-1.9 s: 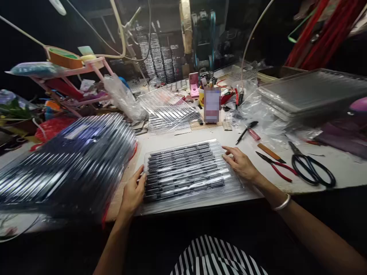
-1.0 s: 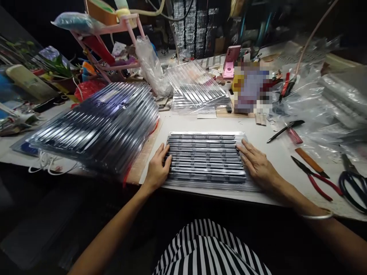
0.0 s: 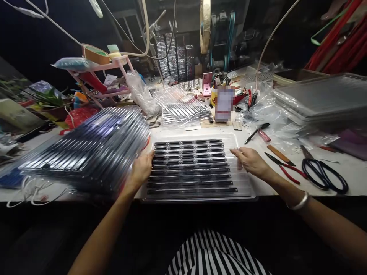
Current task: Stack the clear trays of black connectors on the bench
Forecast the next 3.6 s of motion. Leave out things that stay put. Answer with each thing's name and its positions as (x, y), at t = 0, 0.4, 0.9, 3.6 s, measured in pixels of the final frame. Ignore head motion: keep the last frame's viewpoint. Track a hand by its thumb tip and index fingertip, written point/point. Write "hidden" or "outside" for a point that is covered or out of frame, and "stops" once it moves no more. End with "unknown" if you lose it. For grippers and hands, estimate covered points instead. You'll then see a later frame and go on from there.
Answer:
clear ribbed plastic tray cover: (195, 167) (194, 168) (194, 168) (106, 134)
left hand: (154, 150)/(155, 161) (158, 165)/(155, 160) (157, 167)/(160, 161) (151, 169)/(154, 164)
right hand: (230, 147)/(234, 158) (237, 164)/(235, 160) (230, 158)/(230, 150) outside

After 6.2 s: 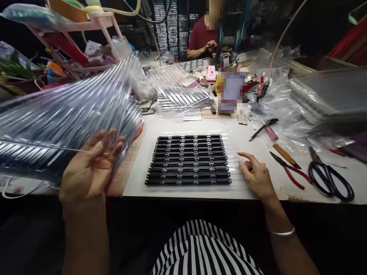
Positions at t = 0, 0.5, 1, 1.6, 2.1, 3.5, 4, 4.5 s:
clear tray of black connectors: (190, 160) (190, 160) (190, 160) (190, 160) (190, 160) (198, 192) (202, 178) (189, 164)
clear ribbed plastic tray cover: (75, 118) (208, 147) (226, 96) (234, 131) (196, 160) (199, 191) (202, 180) (189, 167)
left hand: (102, 144)/(103, 135) (141, 163)/(145, 148) (193, 171)/(188, 156) (183, 173)/(179, 157) (142, 167)/(147, 165) (139, 199)/(153, 184) (135, 175)/(143, 165) unknown
right hand: (239, 162)/(237, 155) (302, 135)/(260, 132) (223, 170)/(230, 160) (235, 166)/(236, 161) (251, 174)/(247, 157) (256, 189)/(237, 174) (262, 177)/(253, 167) (226, 145)/(234, 155)

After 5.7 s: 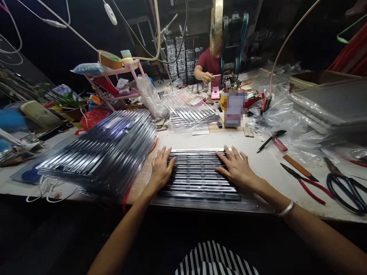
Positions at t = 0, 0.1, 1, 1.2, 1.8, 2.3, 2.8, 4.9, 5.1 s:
clear tray of black connectors: (201, 177) (201, 177) (206, 175) (207, 176) (204, 176) (243, 211) (270, 235) hidden hidden
left hand: (175, 160)/(172, 149) (169, 162)/(167, 152) (185, 169)/(181, 155) (185, 171)/(182, 156) (171, 167)/(169, 157) (209, 169)/(211, 161) (274, 220)/(263, 203) (240, 236)/(243, 220) (117, 175)/(110, 159)
right hand: (216, 169)/(217, 154) (225, 170)/(226, 156) (234, 174)/(233, 162) (234, 174)/(233, 161) (234, 174)/(228, 165) (319, 251)/(328, 231) (340, 272)/(330, 261) unknown

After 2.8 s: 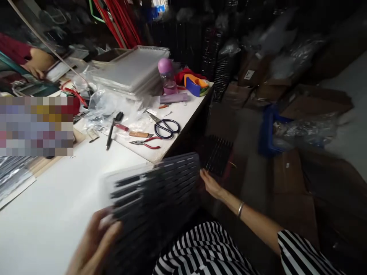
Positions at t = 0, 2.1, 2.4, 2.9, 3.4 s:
left hand: (115, 223)/(115, 209) outside/(85, 271) unknown

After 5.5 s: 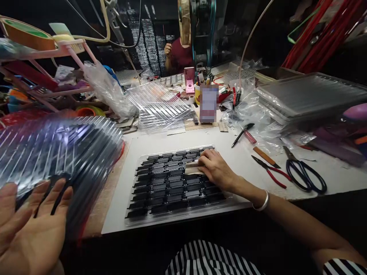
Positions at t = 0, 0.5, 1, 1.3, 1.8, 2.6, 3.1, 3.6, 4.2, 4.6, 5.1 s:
clear tray of black connectors: (175, 182) (182, 181) (186, 179) (186, 178) (190, 179) (192, 210) (191, 210) (188, 197) (183, 207) (180, 208) (178, 209)
right hand: (200, 166)/(199, 167) (223, 148)/(220, 141) (230, 169)/(224, 162) (232, 171)/(226, 163) (234, 171)/(228, 163) (253, 214)/(249, 199) (236, 187)/(235, 183) (235, 188)/(229, 180) (218, 175)/(222, 173) (218, 168)/(215, 168) unknown

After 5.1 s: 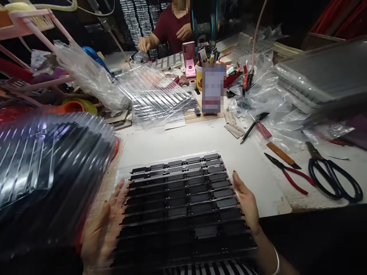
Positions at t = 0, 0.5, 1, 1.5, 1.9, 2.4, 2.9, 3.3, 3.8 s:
clear tray of black connectors: (179, 210) (179, 208) (184, 206) (185, 202) (181, 202) (178, 196) (178, 194) (178, 192) (185, 192)
left hand: (114, 205)/(121, 182) (112, 201)/(120, 181) (111, 201)/(121, 182) (113, 199)/(123, 184) (113, 198)/(124, 189) (101, 203)/(125, 185) (113, 199)/(121, 183) (114, 201)/(121, 184) (115, 203)/(121, 183)

